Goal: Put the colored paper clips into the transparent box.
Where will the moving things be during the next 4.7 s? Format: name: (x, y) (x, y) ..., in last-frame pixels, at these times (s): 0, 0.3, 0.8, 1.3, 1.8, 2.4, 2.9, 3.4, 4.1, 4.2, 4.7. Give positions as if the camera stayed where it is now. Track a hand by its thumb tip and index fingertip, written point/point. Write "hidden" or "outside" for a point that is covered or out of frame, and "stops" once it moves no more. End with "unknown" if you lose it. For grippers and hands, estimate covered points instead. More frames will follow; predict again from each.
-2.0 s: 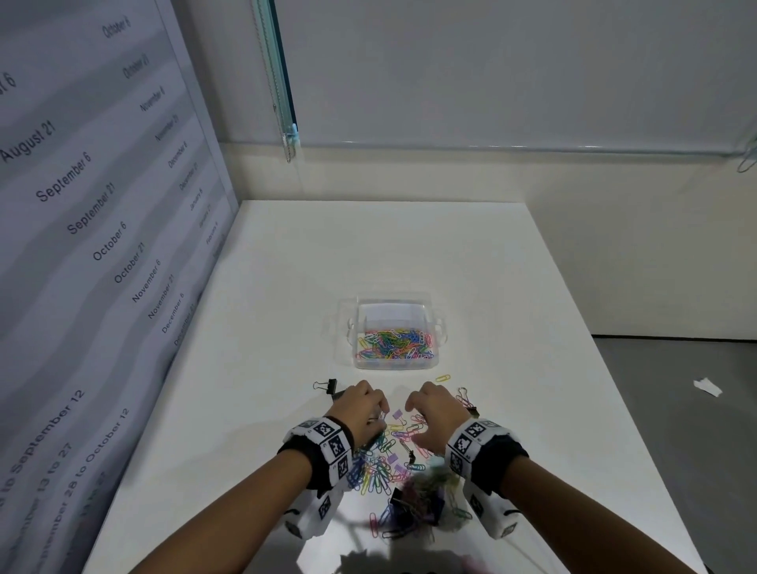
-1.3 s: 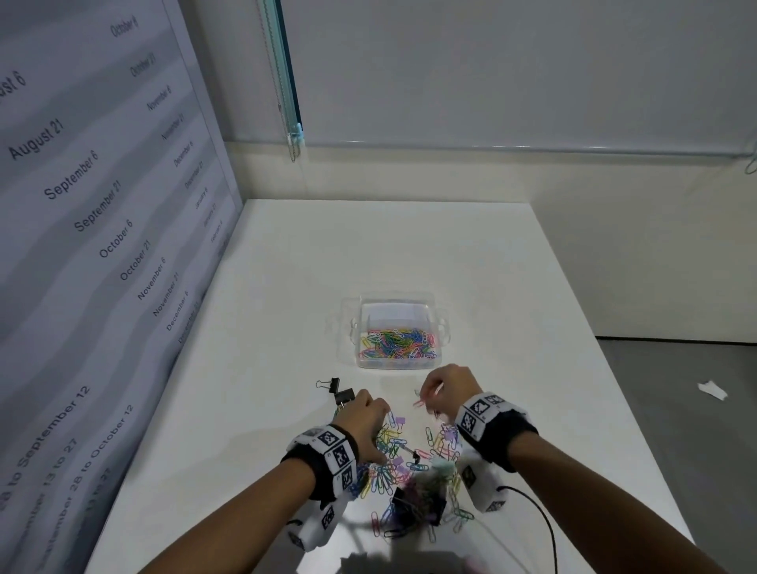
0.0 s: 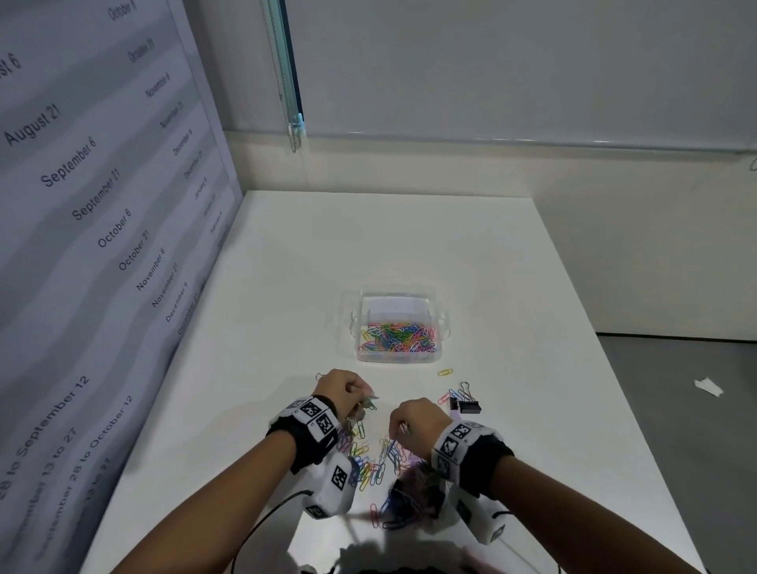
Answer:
bunch of colored paper clips: (368, 401) (376, 385) (383, 347) hidden hidden hidden hidden hidden hidden hidden hidden
bunch of colored paper clips: (402, 428) (417, 394) (418, 337) hidden hidden hidden hidden hidden hidden hidden hidden
left hand: (365, 391)/(370, 396) (366, 380)/(376, 377) (369, 362)/(386, 351) (355, 486)/(372, 427) (368, 433)/(375, 427) (378, 368)/(387, 364) (368, 357)/(385, 348) (360, 418)/(364, 382) (367, 453)/(369, 406) (363, 460)/(368, 411) (369, 433)/(372, 431)
right hand: (400, 428)/(391, 434) (415, 392)/(409, 393) (430, 334)/(412, 336) (395, 431)/(384, 412) (395, 442)/(389, 434) (415, 340)/(408, 323) (411, 414)/(404, 397) (388, 424)/(382, 395) (392, 419)/(392, 398) (399, 434)/(397, 397) (411, 426)/(399, 430)

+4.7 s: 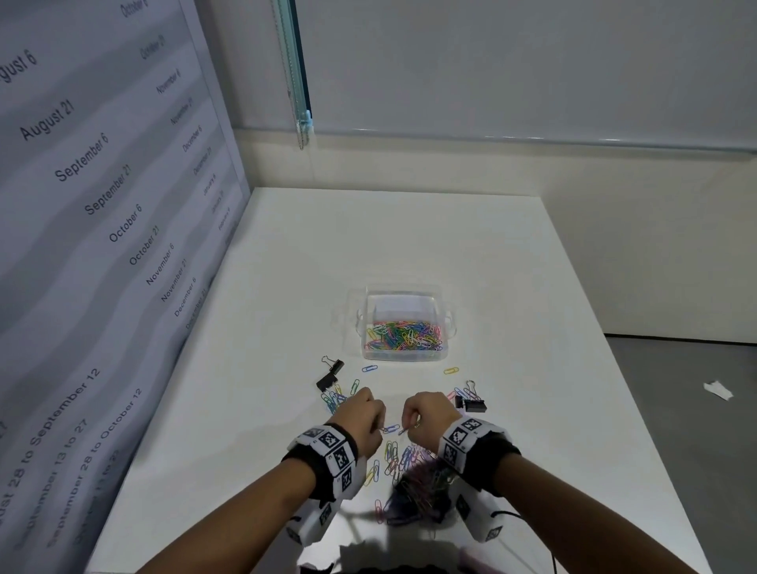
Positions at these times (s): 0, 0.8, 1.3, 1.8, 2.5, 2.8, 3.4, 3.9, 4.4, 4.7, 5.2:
left hand: (374, 429)/(377, 428) (377, 350)/(390, 348) (371, 358)/(383, 356) (382, 425)/(385, 388) (394, 483)/(385, 426) (381, 434)/(384, 428) (377, 364)/(385, 361) (379, 363)/(392, 354) (367, 484)/(370, 401) (381, 454)/(381, 411) (363, 416)/(376, 413)
right hand: (416, 423)/(404, 428) (417, 423)/(405, 436) (419, 361)/(417, 333) (427, 396)/(419, 379) (405, 440)/(397, 436) (410, 436)/(406, 414) (423, 412)/(417, 414) (434, 343)/(424, 340) (412, 450)/(404, 404) (395, 454)/(391, 418) (421, 422)/(407, 423)

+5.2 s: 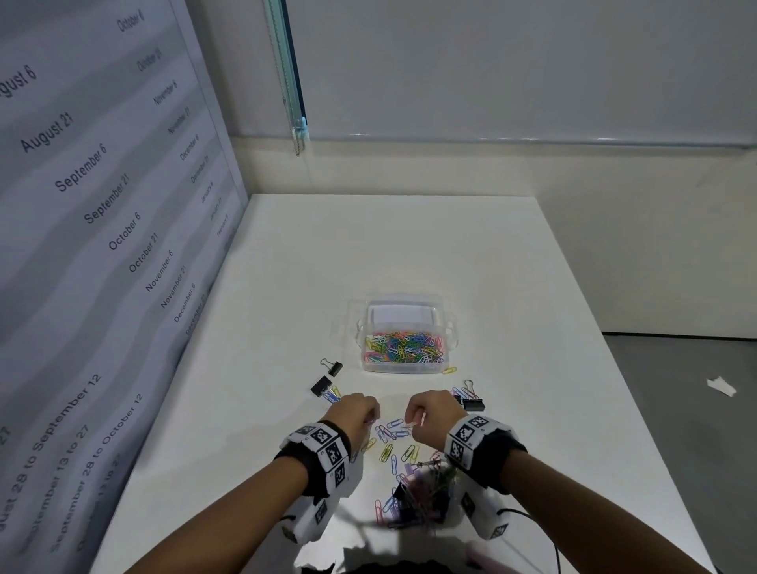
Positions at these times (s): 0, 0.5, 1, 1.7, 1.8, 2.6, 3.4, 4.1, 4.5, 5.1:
left hand: (362, 417)/(375, 414) (377, 356)/(382, 348) (373, 331)/(383, 329) (346, 420)/(361, 398) (340, 415)/(356, 395) (375, 434)/(384, 413) (387, 446)/(386, 409) (367, 469)/(363, 427) (372, 452)/(373, 440) (376, 392)/(376, 398)
right hand: (419, 422)/(406, 423) (426, 346)/(415, 340) (398, 459)/(391, 415) (424, 379)/(411, 383) (426, 358)/(414, 364) (383, 457)/(386, 405) (405, 412)/(396, 413) (402, 428)/(393, 401) (397, 441)/(394, 431) (420, 344)/(413, 343)

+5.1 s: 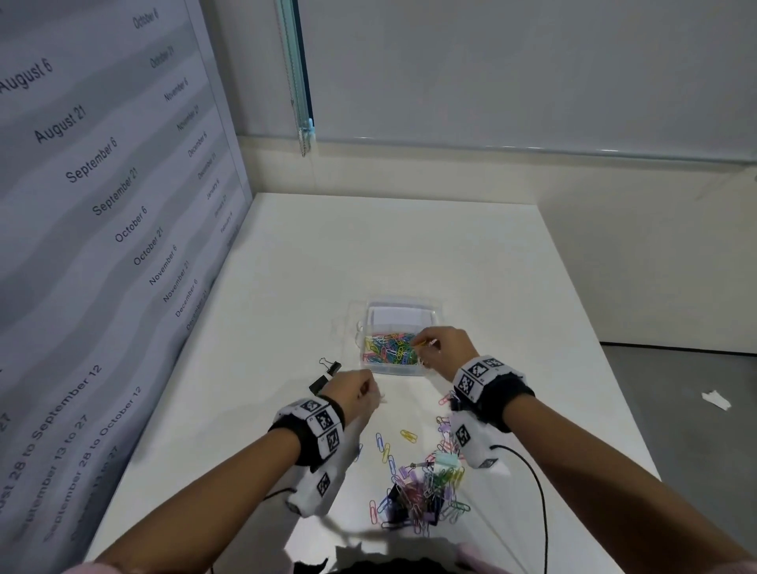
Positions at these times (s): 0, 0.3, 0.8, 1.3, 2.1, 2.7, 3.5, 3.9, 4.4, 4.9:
left hand: (374, 392)/(374, 399) (385, 332)/(387, 328) (336, 479)/(340, 449) (359, 464)/(367, 450) (401, 464)/(392, 428) (365, 439)/(371, 424) (358, 437)/(353, 430) (354, 440)/(355, 419) (349, 427)/(352, 416) (386, 333)/(392, 328)
right hand: (420, 346)/(412, 346) (427, 376)/(414, 384) (391, 465)/(379, 428) (389, 455)/(376, 448) (425, 446)/(413, 430) (394, 444)/(381, 431) (408, 430)/(402, 430) (412, 436)/(402, 439) (417, 440)/(409, 440) (422, 437)/(418, 444)

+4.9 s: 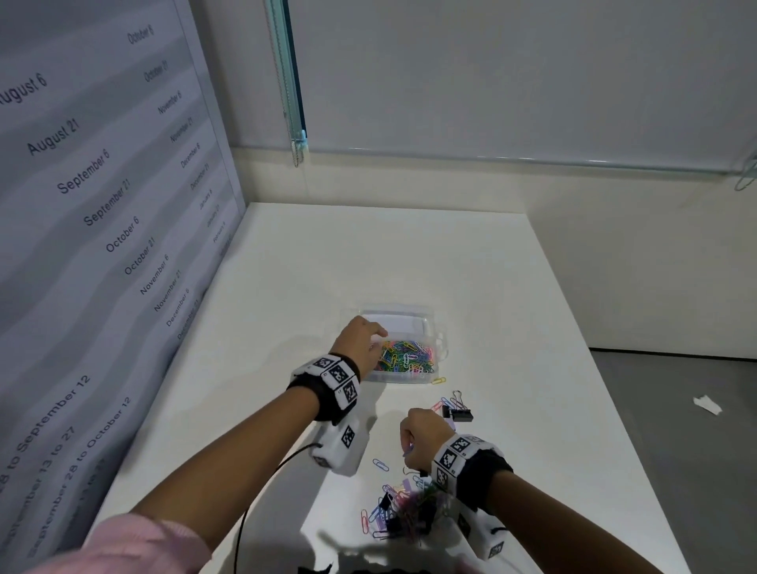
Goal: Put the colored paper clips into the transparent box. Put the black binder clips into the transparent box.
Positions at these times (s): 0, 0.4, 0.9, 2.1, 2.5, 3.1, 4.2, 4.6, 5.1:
large black binder clip: hidden hidden hidden (427, 507) (412, 450) (412, 442) (411, 450) (409, 448) (419, 437)
small black binder clip: hidden (423, 469) (423, 469) (410, 448) (400, 411) stops
left hand: (377, 340)/(383, 336) (377, 472)/(378, 449) (372, 450)/(376, 458) (391, 477)/(406, 465) (386, 475)/(394, 429) (393, 532)/(391, 467) (391, 466)/(402, 435) (397, 457)/(405, 439) (408, 436)/(402, 425)
right hand: (414, 445)/(409, 451) (419, 404)/(414, 401) (431, 391)/(424, 384) (435, 507)/(432, 474) (421, 457)/(413, 449) (450, 538)/(445, 520) (436, 447)/(430, 442) (415, 459)/(414, 455) (439, 434)/(434, 433)

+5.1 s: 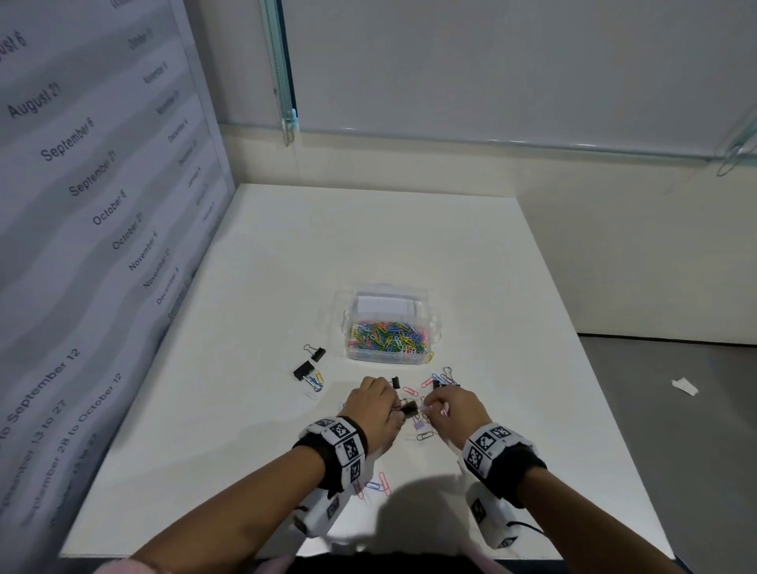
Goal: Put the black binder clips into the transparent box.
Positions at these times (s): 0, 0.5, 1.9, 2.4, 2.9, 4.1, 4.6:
large black binder clip: (409, 409) (341, 377) hidden (326, 382) (333, 376) stops
left hand: (399, 409)/(394, 400) (328, 373)/(326, 380) (347, 394)/(348, 390) (334, 396)/(333, 402) (342, 441)/(361, 414) (342, 408)/(351, 403) (335, 419)/(343, 421)
right hand: (429, 407)/(425, 406) (390, 427)/(397, 385) (385, 426)/(384, 394) (398, 412)/(392, 410) (410, 344)/(400, 336) (396, 446)/(387, 398) (407, 426)/(405, 426)

